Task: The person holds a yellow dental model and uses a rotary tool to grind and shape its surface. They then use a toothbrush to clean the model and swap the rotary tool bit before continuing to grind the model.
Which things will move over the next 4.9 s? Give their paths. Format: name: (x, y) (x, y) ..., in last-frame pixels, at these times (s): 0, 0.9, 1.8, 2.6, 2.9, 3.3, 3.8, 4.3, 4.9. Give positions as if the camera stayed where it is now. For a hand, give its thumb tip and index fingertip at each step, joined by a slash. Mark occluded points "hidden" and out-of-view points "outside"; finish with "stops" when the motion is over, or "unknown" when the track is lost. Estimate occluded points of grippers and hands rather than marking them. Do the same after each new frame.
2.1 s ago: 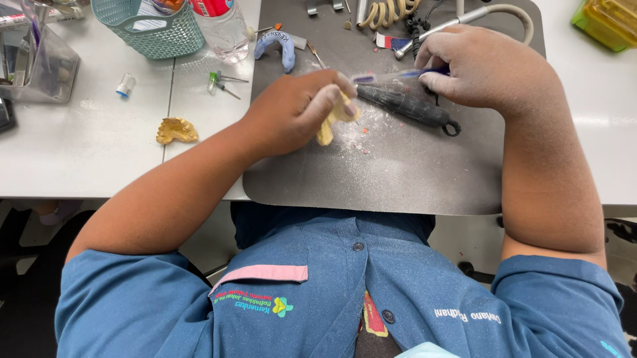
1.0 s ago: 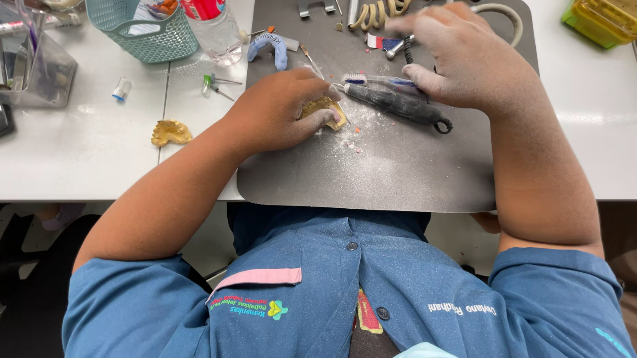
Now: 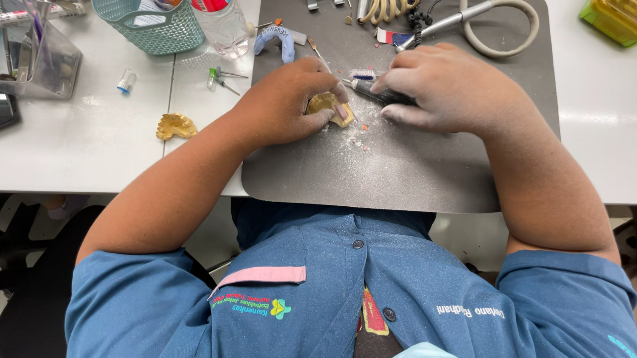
yellow dental model with pink piece: (329, 106) (343, 119) (340, 127) (337, 116) stops
small dark yellow dental model: (176, 125) (176, 125) (176, 125) (176, 125) (176, 125) (176, 125) (176, 125) (176, 125) (177, 111)
left hand: (324, 118)/(339, 99) (352, 109)/(339, 95) (344, 119)/(343, 103) (321, 105)/(319, 85) (304, 74)/(296, 70) (285, 39)/(283, 31) (275, 33)/(280, 24) (162, 77)/(162, 36) (186, 128)/(174, 102)
right hand: (387, 115)/(379, 90) (362, 118)/(362, 91) (370, 132)/(362, 102) (413, 92)/(414, 70) (424, 64)/(425, 50) (424, 74)/(423, 60) (415, 75)/(414, 61) (411, 71)/(410, 55) (409, 69)/(410, 50)

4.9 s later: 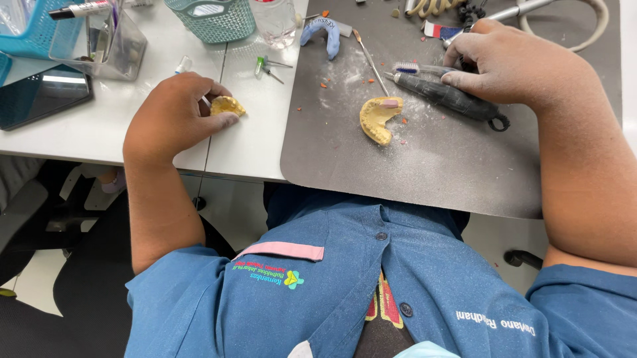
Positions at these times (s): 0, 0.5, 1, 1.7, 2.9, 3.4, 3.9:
right hand: (450, 81)/(452, 63) (449, 81)/(453, 61) (449, 83)/(452, 62) (449, 83)/(454, 60) (443, 79)/(446, 62) (443, 86)/(445, 70) (417, 103)/(417, 76)

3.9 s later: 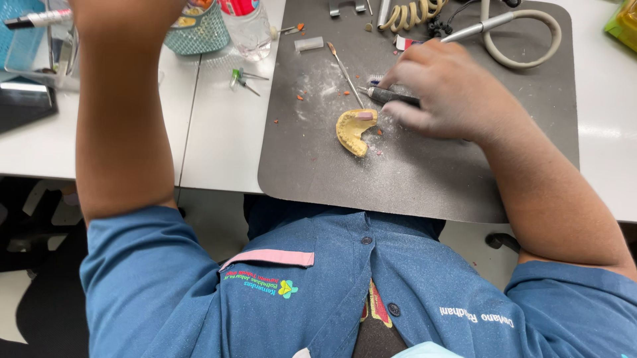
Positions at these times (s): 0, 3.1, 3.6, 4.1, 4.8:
left hand: (230, 63)/(209, 33) (355, 133)/(360, 115) (354, 132)/(355, 119) (341, 105)/(339, 95) (338, 113)/(342, 98)

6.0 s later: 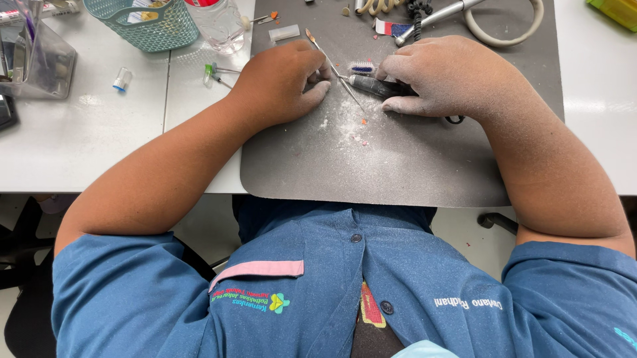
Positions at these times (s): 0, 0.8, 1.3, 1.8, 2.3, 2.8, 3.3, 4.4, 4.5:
thin metal wax carver: (337, 74) (334, 73) (340, 86) (346, 94) (348, 94) (343, 95) (344, 98) (356, 59) (356, 58)
small orange wax piece: hidden hidden hidden hidden hidden (345, 70) (327, 44) stops
left hand: (323, 88)/(321, 80) (324, 93)/(319, 85) (323, 120)/(319, 114) (320, 119)/(321, 113) (317, 118)/(325, 114) (335, 67)/(332, 65) (321, 42)/(326, 48) (316, 41)/(328, 48) (315, 41)/(327, 49)
right hand: (387, 109)/(388, 75) (351, 106)/(371, 95) (372, 109)/(387, 100) (369, 107)/(386, 106) (363, 106)/(360, 95) (360, 110)/(379, 108) (363, 112)/(378, 104) (365, 71)/(363, 57) (366, 70)/(363, 59)

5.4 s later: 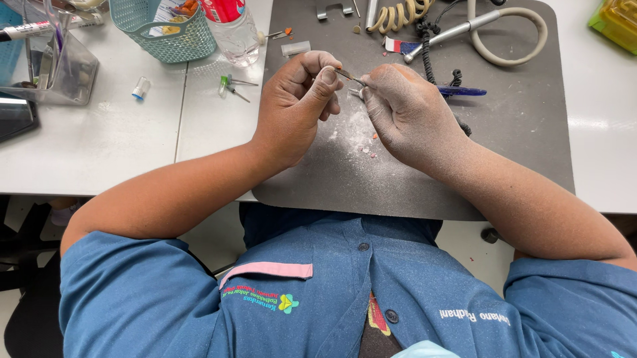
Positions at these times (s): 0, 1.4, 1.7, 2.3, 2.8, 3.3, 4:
thin metal wax carver: (359, 81) (357, 70) (355, 77) (389, 60) (373, 89) (359, 121) (359, 121)
left hand: (330, 74)/(339, 71) (329, 66)/(331, 66) (333, 70)/(333, 73) (338, 99)/(335, 94) (329, 114)/(338, 106) (337, 108)/(315, 109) (340, 108)/(310, 110)
right hand: (367, 97)/(367, 94) (369, 78)/(368, 74) (364, 88)/(367, 83) (402, 68)/(402, 68) (391, 95)/(390, 86) (376, 100)/(398, 104) (382, 97)/(385, 78)

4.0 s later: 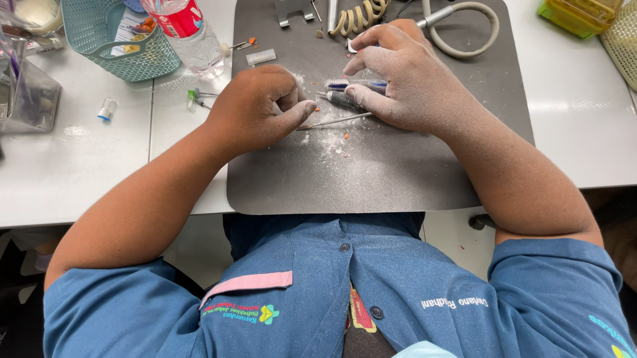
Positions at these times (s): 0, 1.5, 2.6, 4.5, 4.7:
thin metal wax carver: (336, 120) (339, 131) (348, 137) (324, 137) (324, 137)
white pen-like tool: hidden hidden hidden outside (607, 141)
left hand: (312, 110)/(283, 114) (308, 129)/(305, 118) (322, 164)/(328, 151) (259, 87)/(262, 55) (488, 139)/(506, 122)
right hand: (352, 96)/(353, 77) (364, 117)/(369, 90) (368, 107)/(376, 91) (365, 122)/(362, 99) (364, 124)/(357, 98)

